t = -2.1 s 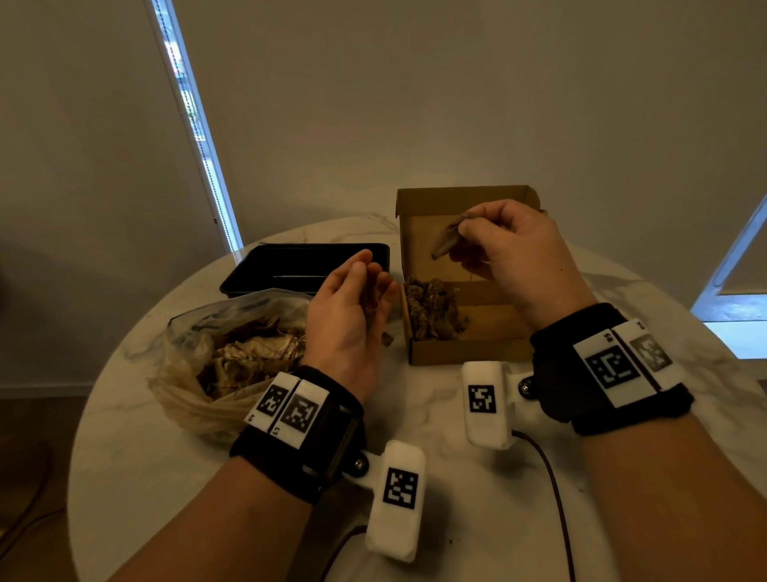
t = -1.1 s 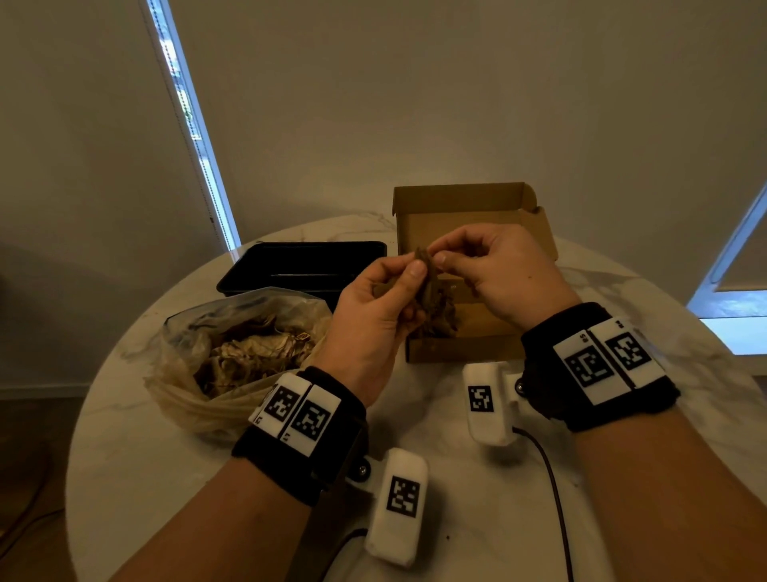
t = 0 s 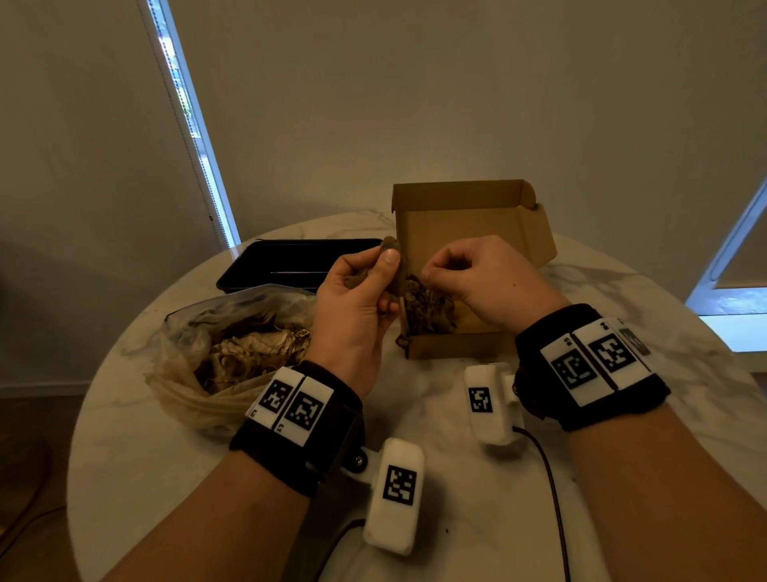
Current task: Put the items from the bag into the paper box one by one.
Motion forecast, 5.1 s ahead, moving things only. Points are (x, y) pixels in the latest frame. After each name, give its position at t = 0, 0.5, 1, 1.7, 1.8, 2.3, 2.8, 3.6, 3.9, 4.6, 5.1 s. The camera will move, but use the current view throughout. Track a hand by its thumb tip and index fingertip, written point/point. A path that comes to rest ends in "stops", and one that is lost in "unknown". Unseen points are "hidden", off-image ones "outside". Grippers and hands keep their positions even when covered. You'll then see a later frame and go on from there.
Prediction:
brown tea bag with string: (393, 263) (409, 283) (441, 276) (422, 292) (433, 295) (403, 271) (426, 274) (443, 316) (439, 317) (442, 312) (432, 310)
left hand: (392, 260)/(386, 253) (410, 277)/(410, 270) (431, 276)/(431, 247) (421, 278)/(429, 279) (430, 280)/(441, 279) (396, 267)/(399, 259) (406, 270)/(411, 265) (412, 322)/(407, 303) (412, 324)/(407, 303) (410, 321)/(399, 300) (410, 321)/(401, 300)
right hand: (417, 267)/(419, 277) (431, 223)/(428, 228) (433, 243)/(428, 249) (419, 249)/(419, 255) (427, 247)/(430, 254) (421, 259)/(413, 259) (430, 259)/(428, 261) (435, 316)/(446, 312) (433, 316)/(441, 320) (440, 310)/(445, 306) (429, 300)/(423, 296)

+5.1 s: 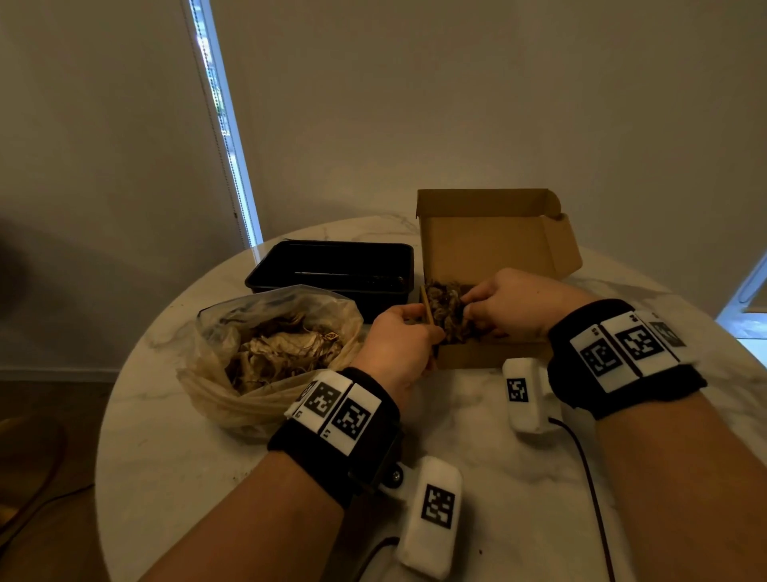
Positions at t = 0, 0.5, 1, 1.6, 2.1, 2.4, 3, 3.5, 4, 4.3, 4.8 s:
brown tea bag with string: hidden (413, 314) (417, 317) (499, 221) (555, 207) (467, 277) (461, 295) (456, 283) (470, 310) (491, 297) (436, 297)
left hand: (440, 329)/(429, 307) (385, 263)/(415, 281) (365, 256)/(424, 277) (418, 279)/(430, 285) (419, 279)/(426, 276) (458, 295)/(462, 242) (457, 280)/(454, 273) (443, 266)/(448, 268) (471, 293)/(469, 290) (494, 292)/(478, 261) (434, 280)/(431, 280)
right hand: (460, 309)/(452, 304) (463, 251)/(450, 253) (419, 312)/(410, 307) (517, 212)/(514, 191) (569, 207)/(558, 188) (476, 257)/(469, 254) (483, 234)/(473, 246) (470, 266)/(472, 284) (476, 225)/(468, 246) (470, 264)/(468, 282) (464, 260)/(455, 269)

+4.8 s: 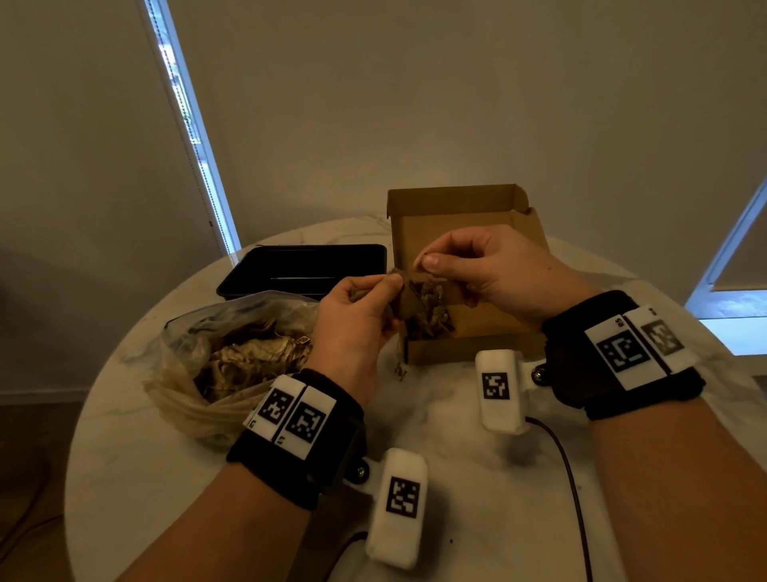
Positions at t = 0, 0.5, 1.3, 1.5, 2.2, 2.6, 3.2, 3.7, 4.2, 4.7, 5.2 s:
brown tea bag with string: (401, 295) (430, 293) (455, 304) (445, 320) (438, 323) (439, 321) (446, 319) (439, 319) (435, 321) hidden hidden
left hand: (401, 278)/(397, 279) (419, 280)/(422, 276) (414, 313)/(404, 294) (418, 328)/(398, 303) (418, 329)/(400, 303) (418, 329)/(402, 304) (419, 329)/(401, 304) (418, 327)/(400, 302) (419, 329)/(401, 304) (364, 263)/(387, 281) (363, 258)/(411, 277)
right hand: (427, 258)/(419, 267) (435, 264)/(427, 271) (446, 285)/(443, 277) (438, 309)/(432, 302) (434, 325)/(436, 323) (436, 315)/(430, 311) (453, 309)/(440, 314) (448, 293)/(450, 297) (429, 308)/(435, 310) (441, 288)/(439, 295) (395, 290)/(397, 300)

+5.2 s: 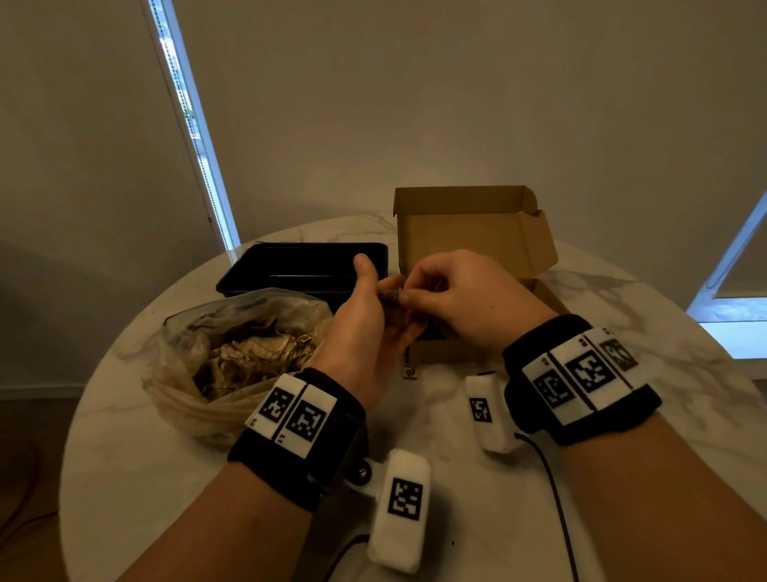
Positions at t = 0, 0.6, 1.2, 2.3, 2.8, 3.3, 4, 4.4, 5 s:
brown tea bag with string: (393, 299) (440, 299) (403, 293) (389, 274) (448, 289) (408, 277) (455, 313) (441, 322) (431, 324)
left hand: (366, 257)/(414, 276) (428, 284)/(435, 278) (399, 277)/(400, 269) (387, 271)/(386, 258) (436, 283)/(440, 268) (400, 274)/(398, 257) (404, 314)/(396, 288) (410, 328)/(406, 303) (414, 306)/(405, 292)
right hand: (398, 289)/(399, 299) (434, 255)/(429, 266) (430, 237)/(428, 260) (429, 262)/(430, 278) (448, 252)/(439, 262) (430, 266)/(423, 261) (445, 303)/(446, 295) (434, 321)/(434, 313) (427, 320)/(433, 321)

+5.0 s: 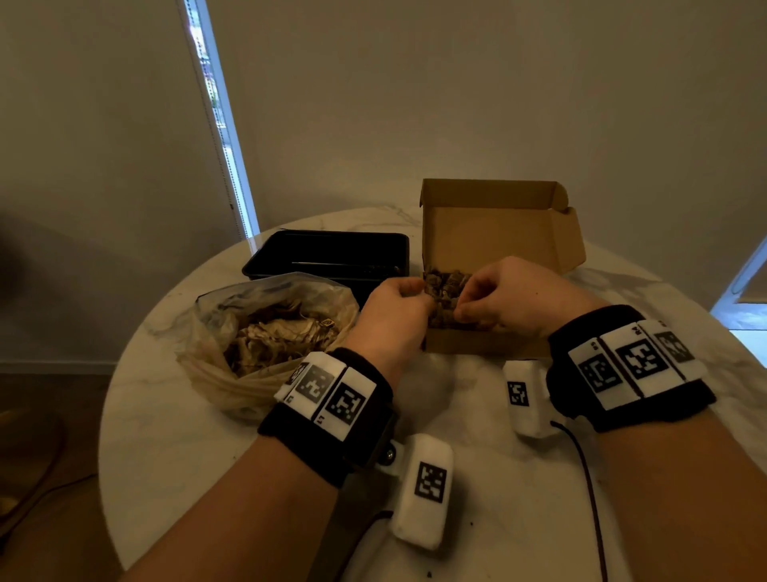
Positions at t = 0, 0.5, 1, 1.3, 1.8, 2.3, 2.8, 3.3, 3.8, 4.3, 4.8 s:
bunch of tea bags with yellow tag: hidden hidden (248, 348) (249, 341) (252, 309) (249, 264) (228, 190) (196, 55) (367, 276) (388, 297) (394, 299)
left hand: (437, 296)/(428, 282) (250, 253)/(269, 243) (232, 339)/(252, 311) (230, 341)/(243, 309) (219, 336)/(230, 306) (198, 275)/(213, 295) (142, 230)/(196, 244) (180, 225)/(256, 240) (328, 243)/(395, 238) (381, 265)/(423, 263) (394, 270)/(417, 269)
right hand: (450, 310)/(455, 312) (283, 327)/(291, 320) (257, 365)/(248, 345) (273, 346)/(266, 341) (273, 288)/(265, 283) (260, 229)/(255, 224) (242, 161)/(236, 151) outside (362, 246)/(362, 242) (397, 279)/(398, 263) (405, 277)/(407, 251)

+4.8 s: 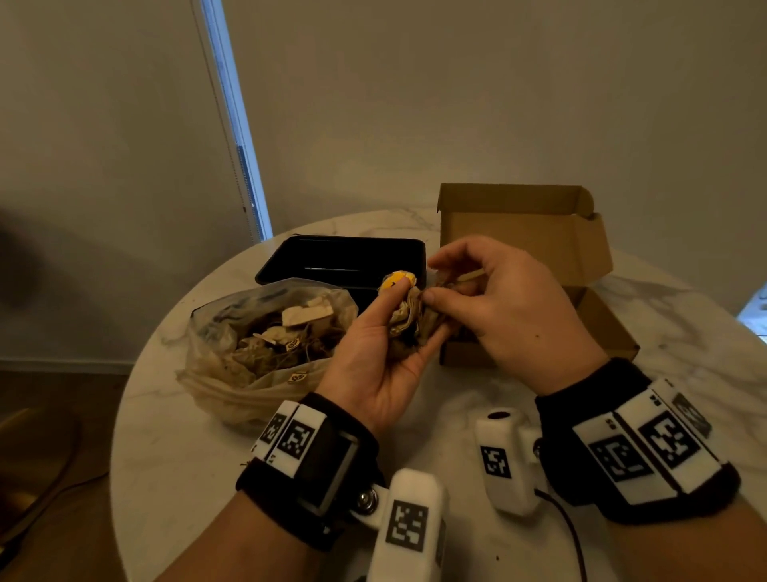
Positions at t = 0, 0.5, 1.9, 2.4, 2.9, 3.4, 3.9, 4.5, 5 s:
bunch of tea bags with yellow tag: (413, 312) (419, 299) (424, 298) (417, 297) (438, 305) (399, 291) (450, 306) (403, 296) (439, 307)
left hand: (413, 281)/(436, 279) (425, 290)/(434, 281) (432, 286)/(437, 277) (431, 284)/(431, 279) (455, 296)/(460, 299) (412, 271)/(420, 266) (471, 304)/(466, 305) (419, 285)/(420, 278) (463, 303)/(460, 302)
right hand: (425, 290)/(427, 263) (438, 271)/(443, 248) (451, 271)/(450, 269) (440, 275)/(430, 287) (476, 248)/(464, 259) (464, 269)/(460, 287) (474, 242)/(465, 252) (459, 276)/(460, 291) (466, 252)/(463, 261)

